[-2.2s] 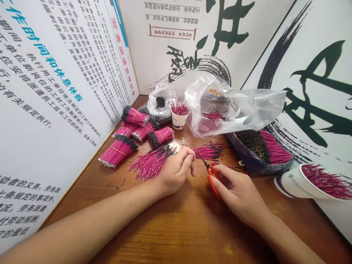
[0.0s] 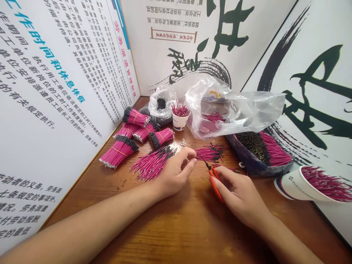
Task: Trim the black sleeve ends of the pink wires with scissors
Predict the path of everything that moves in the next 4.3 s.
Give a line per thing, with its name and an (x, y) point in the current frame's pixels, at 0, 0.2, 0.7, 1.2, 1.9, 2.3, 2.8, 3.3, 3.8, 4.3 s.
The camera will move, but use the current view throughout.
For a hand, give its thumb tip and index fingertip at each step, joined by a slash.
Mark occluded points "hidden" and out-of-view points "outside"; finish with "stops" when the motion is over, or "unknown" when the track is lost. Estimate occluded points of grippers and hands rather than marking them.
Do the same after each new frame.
orange-handled scissors: (212, 174) (211, 175) (210, 175) (213, 173) (210, 175) (211, 174) (210, 175) (213, 172) (210, 175) (220, 177)
pink wire with black sleeve: (199, 159) (198, 159) (198, 159) (198, 159) (198, 159) (198, 159) (197, 159) (198, 158) (199, 160) (209, 177)
left hand: (195, 160)/(195, 162) (194, 157)/(195, 160) (194, 157)/(196, 160) (194, 157)/(196, 161) (194, 157)/(196, 160) (194, 157)/(196, 161) (194, 157)/(196, 160) (193, 156)/(196, 162) (194, 157)/(196, 164) (207, 176)/(208, 184)

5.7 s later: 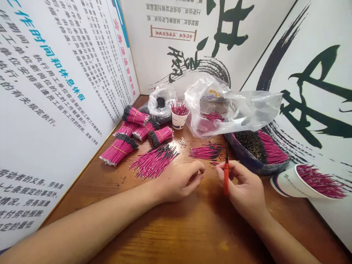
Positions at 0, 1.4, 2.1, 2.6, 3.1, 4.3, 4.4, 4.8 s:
orange-handled scissors: (227, 172) (222, 165) (230, 161) (227, 162) (220, 166) (220, 165) (220, 167) (213, 172)
pink wire with black sleeve: hidden hidden hidden hidden hidden (215, 162) (212, 167) (203, 159)
left hand: (200, 176)/(202, 177) (206, 181)/(202, 178) (206, 187)/(214, 172) (204, 176)/(204, 170) (202, 175)/(200, 177) (198, 172)/(197, 173) (202, 172)/(200, 174) (199, 160)/(202, 162)
right hand: (217, 169)/(218, 174) (228, 172)/(229, 170) (223, 160)/(225, 161) (222, 163)/(224, 164) (217, 167)/(217, 166) (216, 171)/(219, 172) (214, 172)/(216, 173) (208, 172)/(212, 177)

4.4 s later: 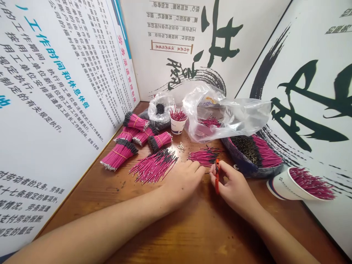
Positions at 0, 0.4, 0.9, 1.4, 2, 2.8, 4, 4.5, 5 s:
orange-handled scissors: (217, 171) (211, 175) (210, 174) stops
pink wire with black sleeve: (210, 171) (201, 163) (197, 159) (197, 160) (197, 160) stops
left hand: (200, 176)/(199, 178) (197, 164)/(200, 166) (194, 158)/(196, 161) (194, 157)/(196, 160) (194, 157)/(196, 160) (194, 157)/(196, 162) stops
right hand: (212, 176)/(214, 177) (206, 176)/(210, 181) (206, 177)/(213, 184) (205, 178)/(212, 186) (205, 179)/(212, 188) (206, 178)/(214, 187) (204, 179)/(212, 188) (204, 180)/(209, 188) (205, 179)/(213, 188)

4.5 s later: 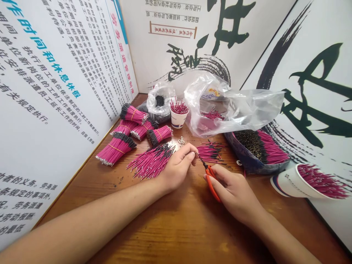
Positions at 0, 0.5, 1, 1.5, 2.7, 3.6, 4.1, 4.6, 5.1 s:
orange-handled scissors: (209, 172) (210, 172) (216, 166) (213, 167) (220, 159) (217, 168) (215, 169) (213, 168) (210, 170)
pink wire with black sleeve: hidden hidden hidden hidden hidden (213, 170) (209, 167) (202, 158) (198, 154)
left hand: (196, 153)/(197, 159) (196, 153)/(197, 160) (199, 153)/(198, 159) (201, 156)/(197, 158) (194, 169)/(191, 167) (209, 179)/(212, 178) (206, 172)/(204, 172) (198, 157)/(201, 160) (193, 151)/(197, 154)
right hand: (206, 176)/(211, 185) (207, 176)/(214, 185) (212, 168)/(212, 175) (210, 171)/(210, 177) (220, 165)/(220, 162) (205, 175)/(211, 171) (206, 175)/(205, 170) (210, 172)/(207, 173) (208, 174)/(209, 179)

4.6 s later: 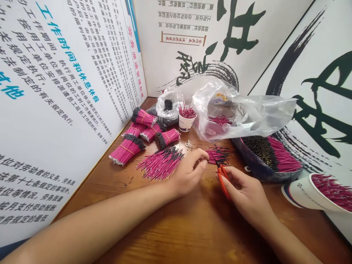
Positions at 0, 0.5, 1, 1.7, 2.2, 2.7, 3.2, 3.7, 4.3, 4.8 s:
left hand: (206, 161)/(209, 164) (201, 155)/(204, 158) (203, 155)/(204, 159) (202, 154)/(203, 158) (202, 155)/(204, 158) (202, 155)/(205, 158) (202, 155)/(205, 159) (202, 155)/(205, 159) (202, 154)/(205, 161) (201, 153)/(202, 162)
right hand: (218, 176)/(214, 177) (216, 178)/(216, 183) (214, 178)/(214, 184) (215, 178)/(219, 188) (214, 179)/(219, 188) (215, 179)/(218, 186) (215, 179)/(218, 187) (216, 177)/(221, 185) (216, 179)/(218, 185) (216, 178)/(221, 186)

